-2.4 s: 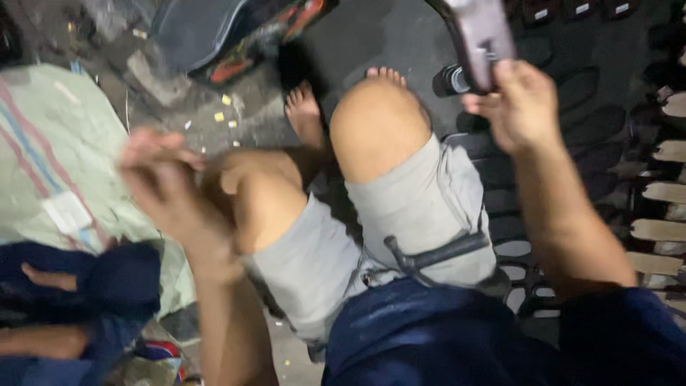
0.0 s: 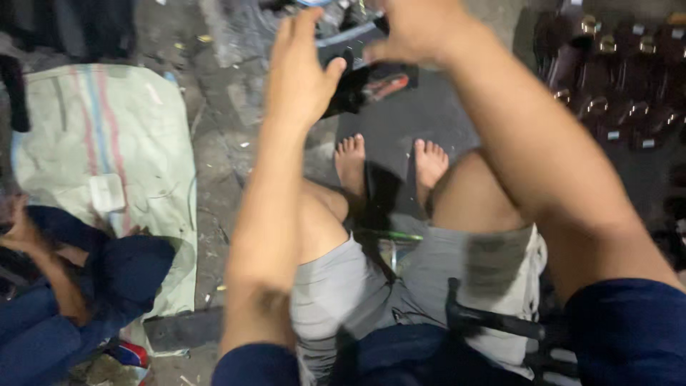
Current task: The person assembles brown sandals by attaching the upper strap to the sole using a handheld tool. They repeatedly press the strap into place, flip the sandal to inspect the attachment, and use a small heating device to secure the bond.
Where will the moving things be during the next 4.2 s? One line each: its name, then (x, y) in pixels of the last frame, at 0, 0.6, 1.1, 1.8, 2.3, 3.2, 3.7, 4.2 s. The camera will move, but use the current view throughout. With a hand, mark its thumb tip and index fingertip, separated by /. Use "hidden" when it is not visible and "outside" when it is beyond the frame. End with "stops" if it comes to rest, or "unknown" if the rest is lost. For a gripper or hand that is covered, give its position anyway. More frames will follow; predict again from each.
black sandal sole: (345, 45) (349, 34) outside outside outside (464, 192) (496, 192) (496, 192)
left hand: (342, 68)/(318, 13) (331, 62)/(316, 40) (310, 2)/outside (322, 36)/outside (282, 37)/outside (358, 163)/(364, 150) (338, 122)/(337, 103) (549, 277)/(564, 299)

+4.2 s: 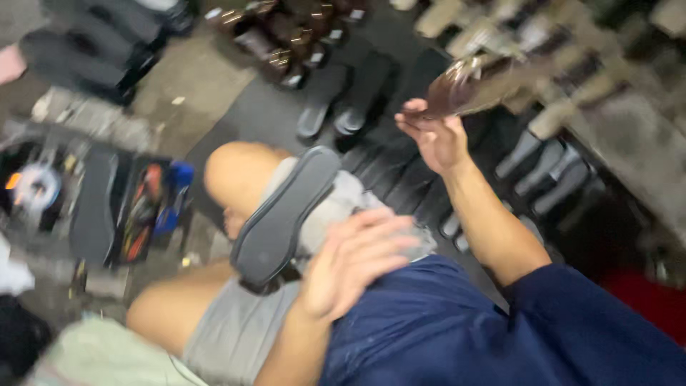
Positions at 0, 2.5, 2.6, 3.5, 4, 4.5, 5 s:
brown sandal upper with gold buckle: (482, 86) hidden outside (181, 296) (193, 310) (160, 318) (164, 324)
left hand: (321, 228)/(376, 212) (129, 223)/(103, 225) (74, 263)/(57, 275) outside/(74, 354) outside/(96, 363) (105, 368)/(92, 340) (152, 334)/(137, 324)

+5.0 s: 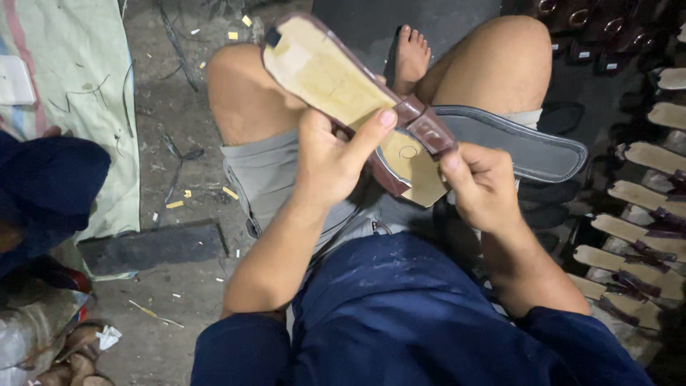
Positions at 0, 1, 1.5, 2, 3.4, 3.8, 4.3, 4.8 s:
black sandal sole: (504, 145) (504, 145) (433, 139) (465, 175) (417, 185) (415, 187) (443, 110) (422, 156)
brown sandal upper with gold buckle: (359, 107) (402, 125) (634, 260) (531, 217) (436, 210) (435, 210) (465, 147) (458, 161)
left hand: (394, 119)/(386, 91) (377, 137)/(441, 114) (552, 161)/(588, 92) (481, 128)/(488, 58) (416, 182)/(420, 133) (411, 173)/(415, 130) (340, 145)/(314, 106) (436, 226)/(434, 184)
right hand: (444, 158)/(435, 172) (492, 180)/(490, 159) (629, 233)/(638, 218) (549, 218)/(563, 184) (462, 215)/(459, 182) (464, 219)/(458, 183) (575, 158)/(576, 144) unknown

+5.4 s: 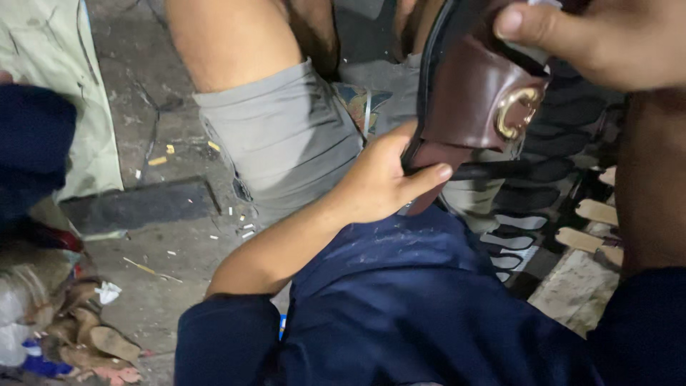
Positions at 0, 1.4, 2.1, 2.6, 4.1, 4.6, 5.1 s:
black sandal sole: (424, 96) (430, 60) (422, 74) (427, 46) outside outside (393, 187)
brown sandal upper with gold buckle: (472, 102) (442, 127) (430, 136) (442, 72) outside outside (379, 193)
left hand: (453, 169)/(451, 131) (417, 113)/(413, 12) (389, 99)/(385, 37) (408, 63)/outside outside outside (411, 94)/(443, 73)
right hand: (502, 25)/(502, 28) (498, 79)/(504, 70) (476, 82)/(507, 44) (496, 85)/(493, 43) outside outside (480, 81)/(495, 35)

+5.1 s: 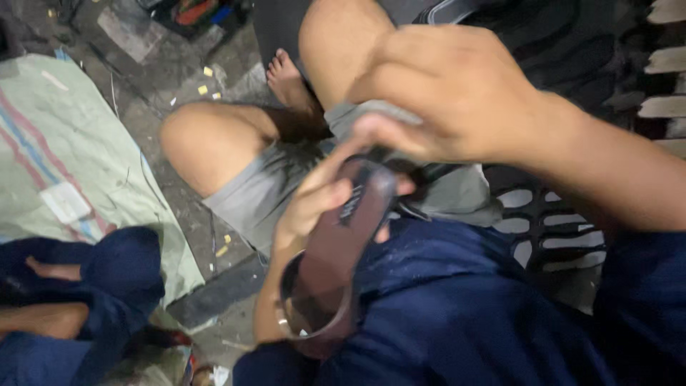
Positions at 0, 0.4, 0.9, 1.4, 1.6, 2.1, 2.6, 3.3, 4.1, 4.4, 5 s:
black sandal sole: (345, 249) (265, 226) (273, 232) (266, 224) (264, 219) (271, 218) (265, 220) (249, 222) (271, 259) (237, 226) (284, 187)
brown sandal upper with gold buckle: (334, 257) (283, 208) (293, 224) (279, 225) (278, 223) (283, 220) (276, 218) (266, 221) (270, 226) (240, 203) (299, 170)
black-handled hammer: (429, 177) (391, 182) (493, 316) (362, 229) (355, 231) (355, 199) (354, 217) (295, 150) (390, 267) (406, 300) (391, 257)
left hand: (327, 176)/(364, 138) (199, 144)/(209, 112) (217, 197)/(193, 163) (234, 194)/(205, 161) (240, 190)/(212, 161) (230, 187)/(218, 157) (213, 193)/(218, 160) (164, 197)/(201, 148) (232, 242)/(276, 230) (266, 277)/(300, 251) (295, 232)/(315, 189)
right hand: (368, 154)/(360, 122) (412, 204)/(378, 193) (500, 381)/(474, 363) (322, 237)/(321, 228) (317, 236)/(314, 228) (319, 216)/(315, 208) (314, 230)/(312, 222) (250, 178)/(245, 166) (330, 276)/(327, 265) (336, 303)/(333, 291) (351, 269)/(340, 264)

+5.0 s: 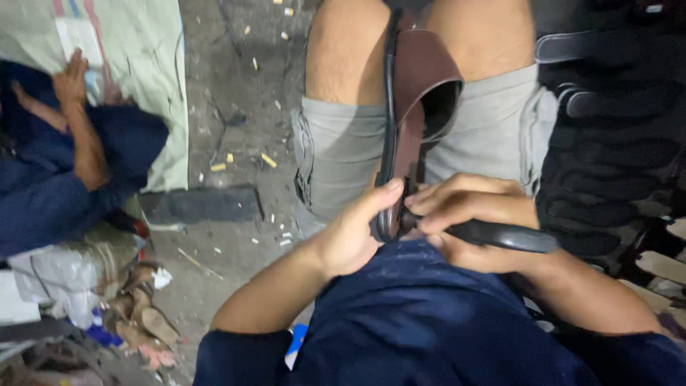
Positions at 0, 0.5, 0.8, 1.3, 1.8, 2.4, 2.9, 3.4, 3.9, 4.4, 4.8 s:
black sandal sole: (390, 127) (352, 112) (346, 102) (329, 91) (340, 88) (336, 114) (345, 158) (351, 164) (363, 163) (359, 167) (367, 166)
brown sandal upper with gold buckle: (416, 116) (367, 84) (363, 74) (349, 70) (365, 72) (371, 110) (370, 150) (374, 157) (386, 157) stops
black-handled hammer: (482, 233) (447, 210) (434, 189) (421, 113) (428, 90) (477, 113) (461, 197) (466, 201) (468, 188) (488, 176) (458, 213)
left hand: (388, 172)/(409, 146) (327, 151)/(348, 93) (333, 163)/(332, 95) (379, 144)/(335, 93) (389, 154)/(332, 100) (396, 199)/(324, 102) (342, 138)/(301, 89) (341, 159)/(307, 102) (360, 161)/(328, 112) (342, 153)/(315, 101) (343, 112)/(355, 94)
right hand: (429, 231)/(427, 219) (399, 200)/(404, 194) (393, 179)/(394, 170) (379, 117)/(376, 104) (373, 112)/(374, 98) (422, 136)/(411, 139) (421, 209)/(421, 194) (420, 219)/(419, 204) (418, 218)/(426, 204) (449, 192)/(448, 179) (406, 200)/(419, 189)

